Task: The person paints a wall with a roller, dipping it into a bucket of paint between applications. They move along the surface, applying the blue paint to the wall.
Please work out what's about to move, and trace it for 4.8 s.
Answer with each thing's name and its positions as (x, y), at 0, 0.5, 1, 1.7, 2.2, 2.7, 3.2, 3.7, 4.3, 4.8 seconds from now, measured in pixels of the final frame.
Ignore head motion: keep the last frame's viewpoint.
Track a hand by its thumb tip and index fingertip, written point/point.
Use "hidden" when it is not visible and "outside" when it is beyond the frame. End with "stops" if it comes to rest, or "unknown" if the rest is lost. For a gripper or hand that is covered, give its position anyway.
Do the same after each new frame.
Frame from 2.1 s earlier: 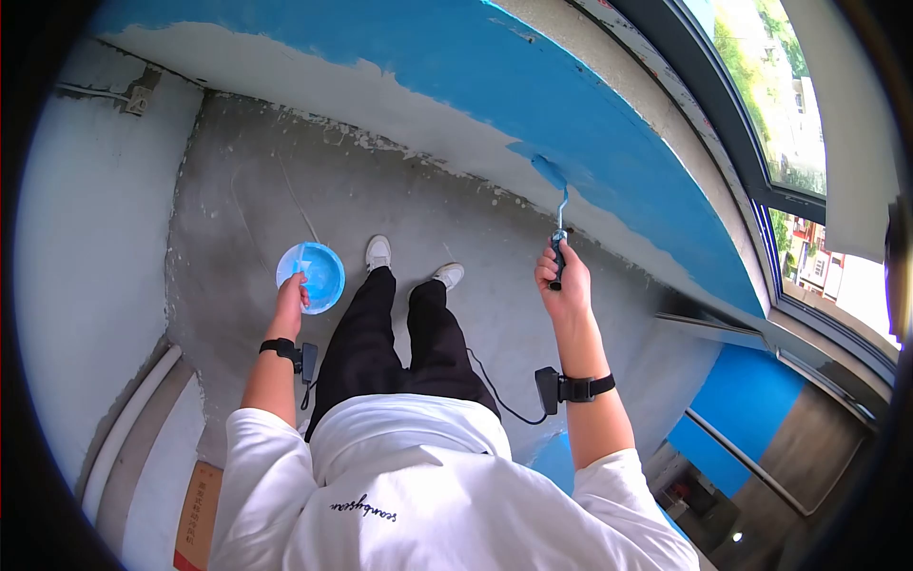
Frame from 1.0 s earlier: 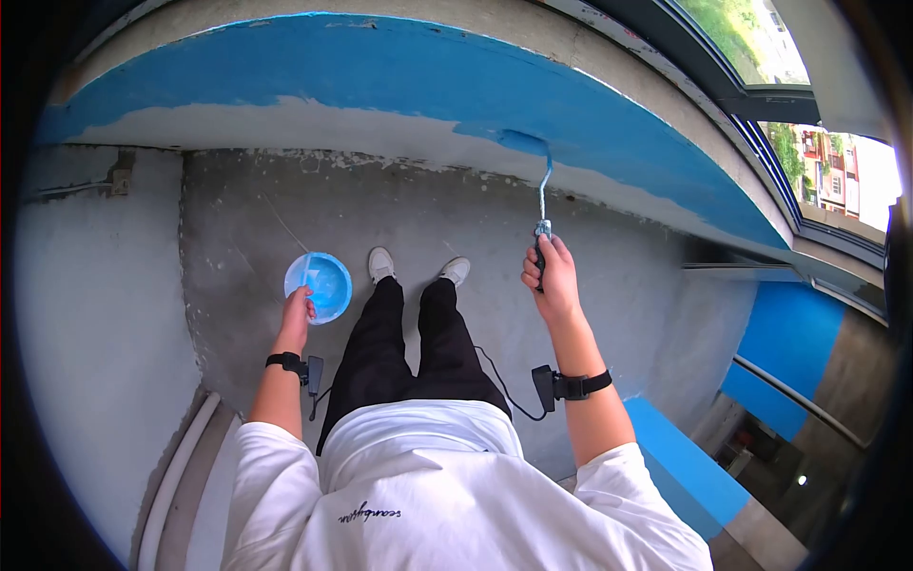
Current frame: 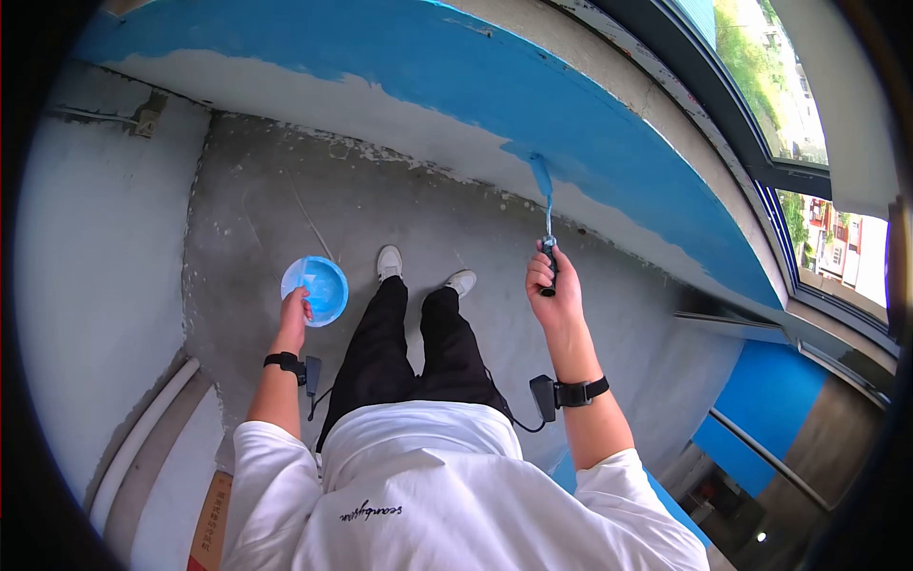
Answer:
small paint roller with black handle: (548, 224) (540, 225) (544, 224) (556, 219) (574, 225) (593, 232) (608, 241) (599, 235) (650, 256) (658, 265)
small plastic bucket of blue paint: (314, 291) (314, 288) (314, 287) (318, 285) (321, 283) (322, 279) (327, 272) (343, 266) (363, 277) (367, 289)
left hand: (303, 287)/(308, 294) (300, 285)/(306, 291) (302, 283)/(308, 290) (306, 281)/(313, 288) (309, 280)/(316, 287) (310, 276)/(318, 283) (314, 268)/(321, 276) (328, 264)/(333, 272) (347, 274)/(353, 280) (347, 284)/(353, 291)
right hand: (554, 247)/(544, 244) (549, 249)/(540, 245) (551, 251)/(539, 249) (558, 249)/(547, 249) (574, 258)/(565, 259) (590, 270)/(583, 269) (609, 269)/(602, 270) (596, 260)/(591, 261) (652, 289)/(645, 288) (654, 292)/(647, 293)

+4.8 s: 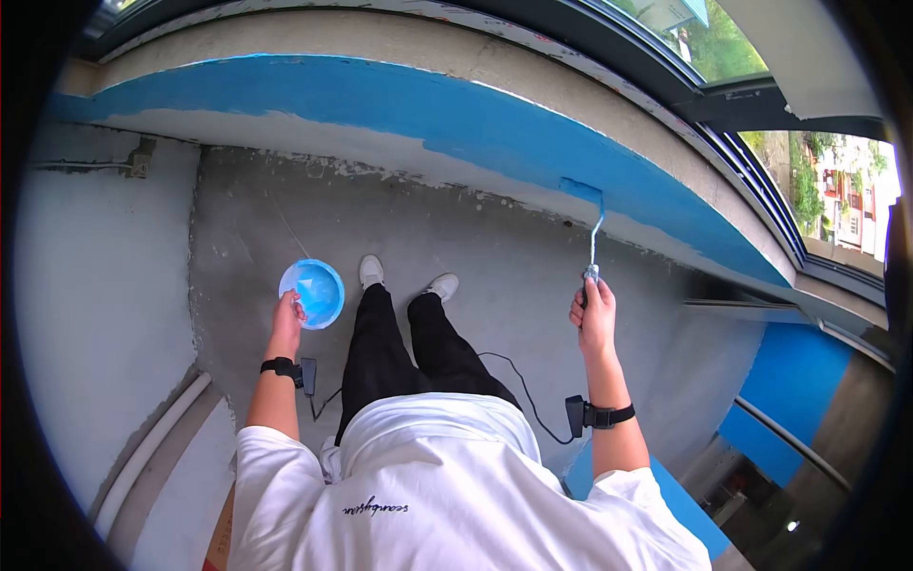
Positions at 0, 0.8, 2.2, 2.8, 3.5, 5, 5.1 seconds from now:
small paint roller with black handle: (593, 246) (544, 258) (409, 199) (407, 194) (386, 187) (350, 187) (357, 183)
small plastic bucket of blue paint: (311, 294) (266, 303) (220, 274) (222, 284) (220, 298) (196, 295) (196, 296)
left hand: (292, 291)/(299, 296) (216, 301)/(227, 307) (202, 271)/(209, 277) (205, 281)/(212, 286) (206, 293)/(213, 299) (184, 294)/(192, 298) (183, 297)/(191, 300)
right hand: (591, 277)/(583, 279) (539, 302)/(536, 300) (414, 230)/(402, 240) (412, 218)/(401, 228) (396, 213)/(380, 221) (359, 210)/(344, 216) (364, 201)/(350, 207)

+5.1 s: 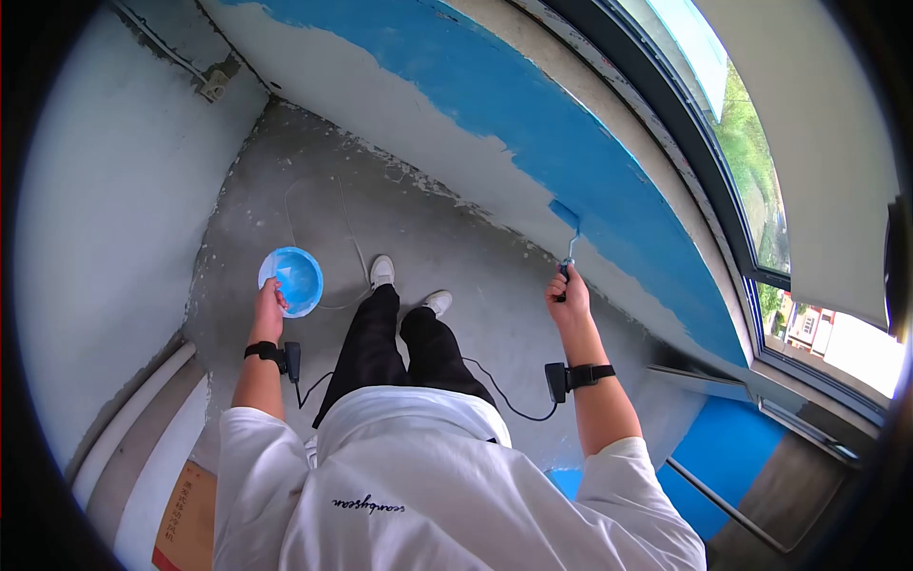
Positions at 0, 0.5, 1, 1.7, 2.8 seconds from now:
small paint roller with black handle: (572, 250) (583, 255) (577, 251) (590, 259) (603, 281)
small plastic bucket of blue paint: (291, 281) (293, 286) (298, 278) (308, 279) (384, 286)
left hand: (272, 277)/(280, 283) (278, 280)/(285, 287) (284, 272)/(289, 280) (292, 270)/(298, 279) (354, 268)/(356, 279)
right hand: (572, 264)/(561, 266) (584, 276)/(573, 277) (578, 269)/(567, 270) (590, 281)/(579, 283) (594, 304)/(584, 306)

